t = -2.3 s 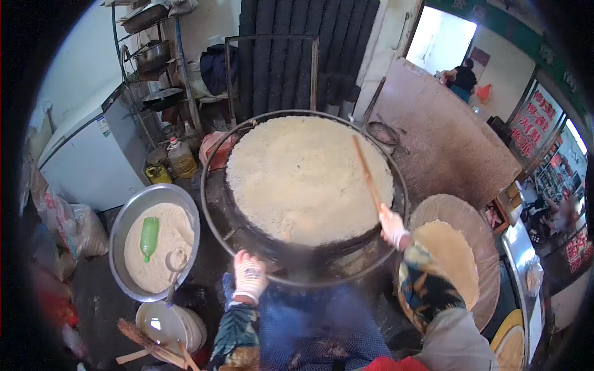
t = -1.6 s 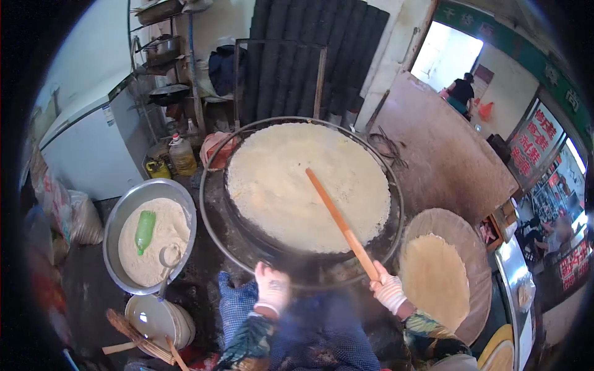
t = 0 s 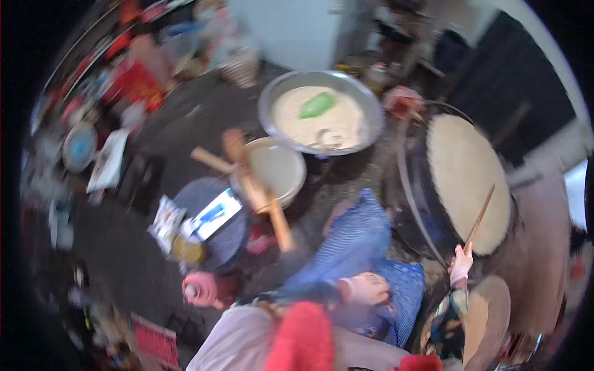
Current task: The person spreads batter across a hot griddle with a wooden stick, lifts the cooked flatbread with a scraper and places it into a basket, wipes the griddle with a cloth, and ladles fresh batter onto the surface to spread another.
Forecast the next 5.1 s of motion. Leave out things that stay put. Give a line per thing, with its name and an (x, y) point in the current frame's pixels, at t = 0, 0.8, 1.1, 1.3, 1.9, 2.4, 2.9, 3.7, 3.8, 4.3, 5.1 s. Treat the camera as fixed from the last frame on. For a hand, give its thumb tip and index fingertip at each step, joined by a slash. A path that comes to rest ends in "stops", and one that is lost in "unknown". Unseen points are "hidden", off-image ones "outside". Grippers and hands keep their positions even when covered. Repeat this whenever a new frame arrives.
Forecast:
shorter wooden spreading stick: (479, 219) (275, 215) (284, 198) stops
long flat wooden spreading stick: (279, 223) (279, 223) (336, 243) (340, 269) (441, 261) (456, 242) (408, 193) (431, 193) (416, 182) (466, 266) (412, 201)
left hand: (384, 295)/(382, 290) (385, 289)/(388, 288) (376, 291)/(384, 286) (376, 293)/(387, 288) (458, 279)/(475, 256) (461, 239)/(477, 221) (419, 188)/(432, 159) (440, 188)/(451, 165) (423, 176)/(434, 152) (473, 259)/(488, 241) (428, 203)/(441, 168)
right hand: (458, 249)/(466, 243) (273, 237)/(267, 232) (384, 287)/(367, 293) outside (417, 340)/(426, 331) (457, 296)/(449, 286) (423, 259)/(427, 246) (434, 254)/(432, 244) (433, 245)/(431, 234) (452, 307)/(449, 301) (415, 282)/(424, 267)

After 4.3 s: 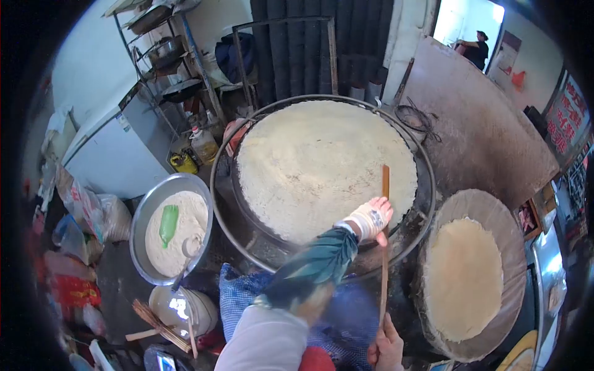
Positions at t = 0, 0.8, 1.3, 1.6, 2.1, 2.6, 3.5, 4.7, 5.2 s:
long flat wooden spreading stick: (385, 250) (264, 257) (313, 280) (387, 259) (328, 208) (252, 249) (281, 254) (344, 201) (255, 223)
left hand: (382, 242)/(387, 204) (264, 260)/(246, 216) (308, 276)/(301, 232) (384, 266)/(388, 214) (323, 205)/(319, 175) (258, 248)/(240, 204) (265, 270)/(257, 254) (346, 196)/(336, 168) (252, 217)/(239, 188)
right hand: (381, 328)/(383, 314) (319, 333)/(319, 312) (351, 356)/(347, 339) (375, 351)/(381, 332) (357, 282)/(348, 269) (308, 325)/(309, 304) (330, 319)/(330, 299) (373, 263)/(365, 254) (291, 281)/(292, 262)

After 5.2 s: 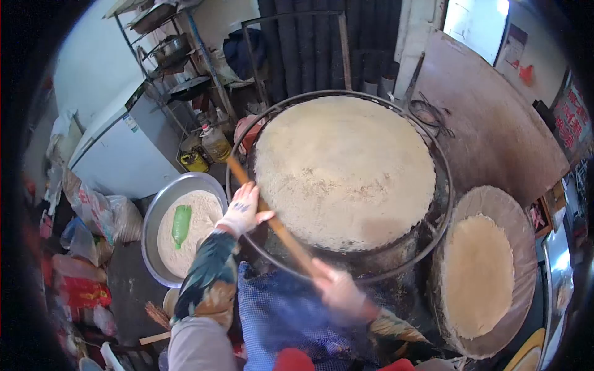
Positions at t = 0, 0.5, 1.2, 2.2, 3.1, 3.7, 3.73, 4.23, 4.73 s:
long flat wooden spreading stick: (276, 224) (419, 259) (277, 228) (289, 245) (274, 250) hidden hidden hidden (211, 349)
blue scraper: outside outside outside outside outside outside outside outside (450, 358)
left hand: (272, 218)/(257, 188) (423, 260)/(433, 217) (270, 227)/(260, 192) (283, 248)/(266, 213) (371, 343)/(366, 330) (322, 314)/(322, 302) (318, 316)/(319, 304) (339, 322)/(341, 315) (339, 321)/(339, 312)
right hand: (316, 284)/(315, 264) (419, 339)/(418, 328) (316, 297)/(316, 277) (337, 323)/(336, 303) (330, 324)/(329, 305) outside outside/(311, 370) outside outside/(447, 367)

